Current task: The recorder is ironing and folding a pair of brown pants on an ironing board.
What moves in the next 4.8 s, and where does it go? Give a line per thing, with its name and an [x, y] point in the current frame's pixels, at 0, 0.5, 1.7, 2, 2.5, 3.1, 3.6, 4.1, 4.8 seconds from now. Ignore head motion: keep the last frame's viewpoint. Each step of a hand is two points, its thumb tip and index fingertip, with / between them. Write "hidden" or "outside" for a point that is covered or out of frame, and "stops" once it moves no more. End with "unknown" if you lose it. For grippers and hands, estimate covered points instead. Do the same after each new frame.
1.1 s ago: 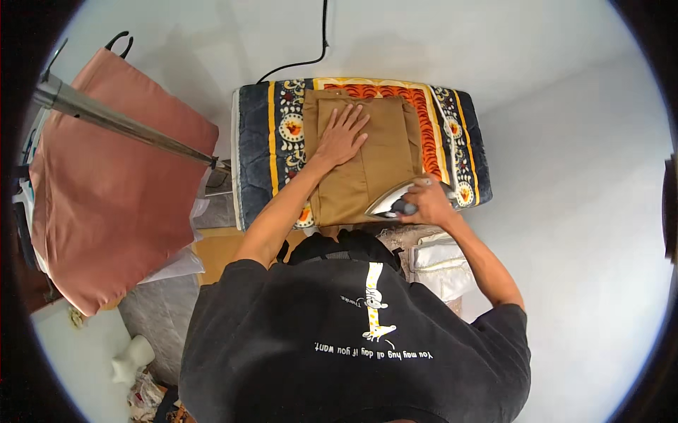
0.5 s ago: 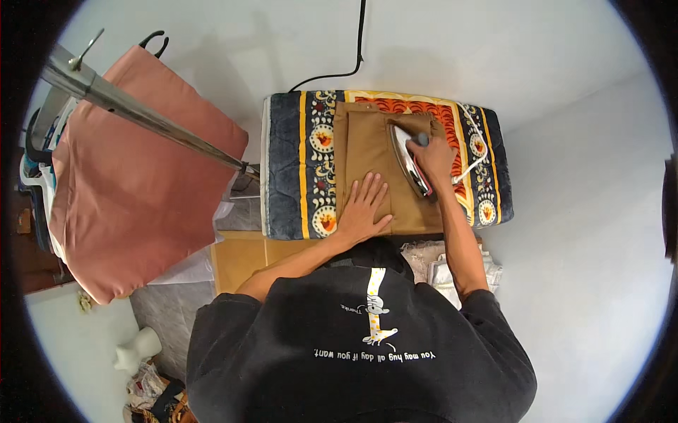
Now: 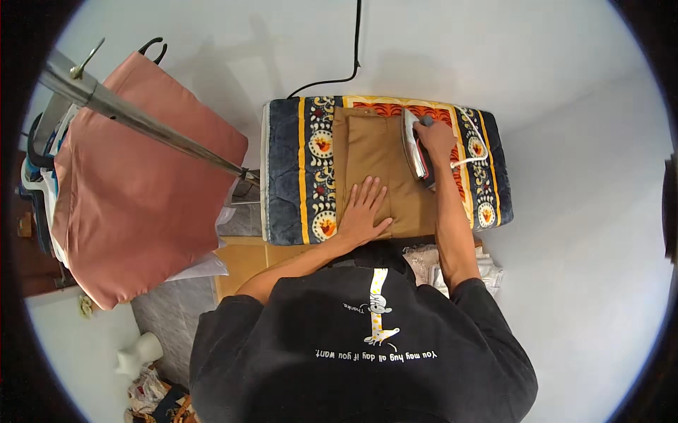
brown pants: [383, 172] [383, 172] [383, 172] [383, 172] [383, 172] [383, 172] [384, 165] [406, 149] [383, 168]
clothes iron: [420, 149] [417, 155] [400, 197] [425, 228] [502, 144] [496, 149] [496, 149] [496, 149] [479, 138]
right hand: [413, 124]/[428, 129] [417, 155]/[428, 129] [403, 190]/[381, 176] [432, 222]/[408, 216] [497, 149]/[504, 142] [454, 176]/[464, 178] [414, 120]/[411, 118] [461, 167]/[465, 162] [489, 141]/[491, 142]

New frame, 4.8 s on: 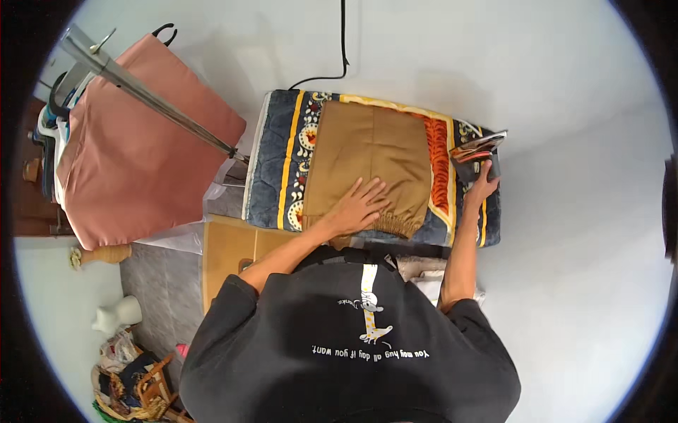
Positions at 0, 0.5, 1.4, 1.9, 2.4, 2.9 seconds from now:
clothes iron: [478, 155] [369, 167] [420, 152] [419, 179] [475, 147] [475, 162]
left hand: [378, 215]/[388, 199] [353, 215]/[354, 186] [349, 165]/[352, 145] [360, 137]/[362, 117] [371, 191]/[370, 168] [324, 180]/[309, 179]
right hand: [487, 159]/[490, 161] [363, 163]/[375, 151] [409, 137]/[424, 134] [408, 176]/[422, 161] [485, 149]/[484, 154] [483, 190]/[484, 195]

